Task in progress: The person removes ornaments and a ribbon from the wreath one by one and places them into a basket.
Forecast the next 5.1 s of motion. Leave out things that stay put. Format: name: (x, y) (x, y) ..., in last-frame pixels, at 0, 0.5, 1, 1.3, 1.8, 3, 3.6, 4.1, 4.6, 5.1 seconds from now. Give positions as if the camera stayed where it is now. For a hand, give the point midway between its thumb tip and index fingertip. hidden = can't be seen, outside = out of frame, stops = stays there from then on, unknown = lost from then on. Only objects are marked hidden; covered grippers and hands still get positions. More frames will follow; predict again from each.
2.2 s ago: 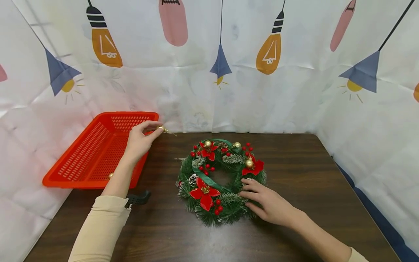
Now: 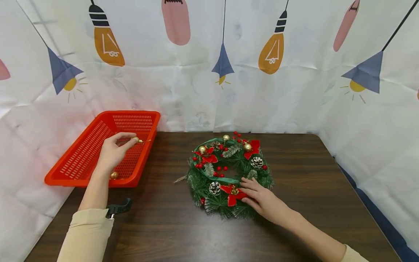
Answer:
green Christmas wreath: (229, 177) (224, 190) (226, 182) (225, 183) (222, 183) stops
gold ball ornament: (136, 139) (137, 140) (134, 143) hidden hidden (132, 159) stops
gold ball ornament: (202, 149) (189, 178) (194, 177) (194, 176) (190, 177) (188, 182) (189, 184) (189, 184) (194, 186) (198, 188)
gold ball ornament: (226, 138) (203, 153) (202, 151) (202, 151) (199, 151) (196, 154) stops
gold ball ornament: (247, 147) (230, 152) (226, 145) (227, 145) (224, 146) (221, 148) stops
left hand: (127, 137) (128, 138) (126, 141) (126, 144) (145, 144) (184, 185) (184, 188) (185, 189) (189, 192) (194, 193)
right hand: (235, 197) (243, 199) (249, 175) (244, 176) (239, 179) (239, 178) (239, 177) (236, 183) (237, 191) (237, 193)

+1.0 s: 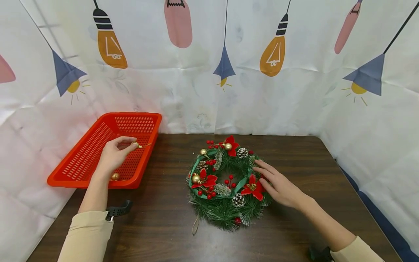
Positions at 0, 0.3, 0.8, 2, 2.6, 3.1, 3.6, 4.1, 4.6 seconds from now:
gold ball ornament: (136, 145) hidden hidden (134, 160) stops
gold ball ornament: (196, 178) (195, 178) (192, 179) (190, 183) (190, 185) (191, 185) (195, 188) (199, 190) (205, 190)
left hand: (128, 142) (128, 146) (147, 146) (186, 186) (185, 189) (186, 190) (190, 194) (195, 195) (202, 195)
right hand: (250, 177) (245, 178) (240, 181) (240, 180) (241, 179) (238, 185) (238, 193) stops

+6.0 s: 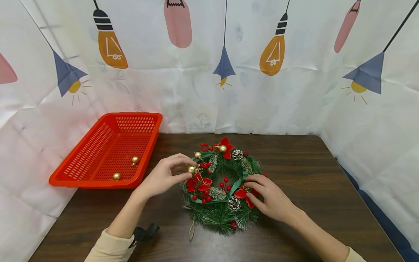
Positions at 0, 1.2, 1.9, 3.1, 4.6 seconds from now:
gold ball ornament: (192, 170) (164, 153) (146, 147) (121, 152) hidden
left hand: (186, 173) (158, 155) (139, 148) (114, 151) (154, 145)

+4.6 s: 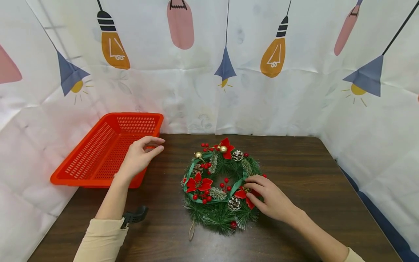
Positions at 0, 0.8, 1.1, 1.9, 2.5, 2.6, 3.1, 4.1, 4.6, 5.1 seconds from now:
gold ball ornament: (198, 155) (198, 155) (198, 155) (199, 155) (199, 155) (199, 155) (198, 153) (199, 155) (201, 162) (203, 167)
left hand: (155, 145) (177, 150) (183, 153) (191, 153) (193, 154) (194, 154) (193, 154) (194, 156) (196, 164) (198, 169)

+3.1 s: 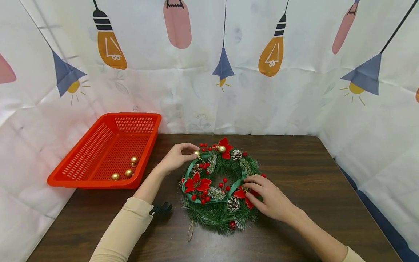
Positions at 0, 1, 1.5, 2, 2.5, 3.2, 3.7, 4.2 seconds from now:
gold ball ornament: (196, 154) (197, 155) (199, 163) (201, 167) (194, 165) (178, 156) (164, 151) (150, 150)
left hand: (191, 154) (192, 156) (195, 165) (197, 169) (189, 167) (172, 157) (157, 152) (143, 149)

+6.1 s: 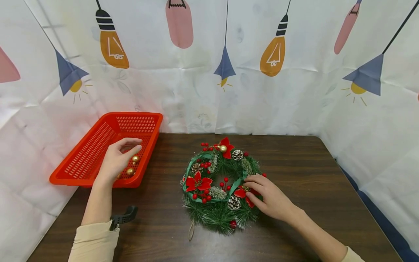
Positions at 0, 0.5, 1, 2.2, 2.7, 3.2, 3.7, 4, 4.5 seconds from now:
left hand: (132, 144) (141, 142) (157, 143) (193, 150) (204, 148) (211, 145) (220, 147) (221, 148) (220, 151)

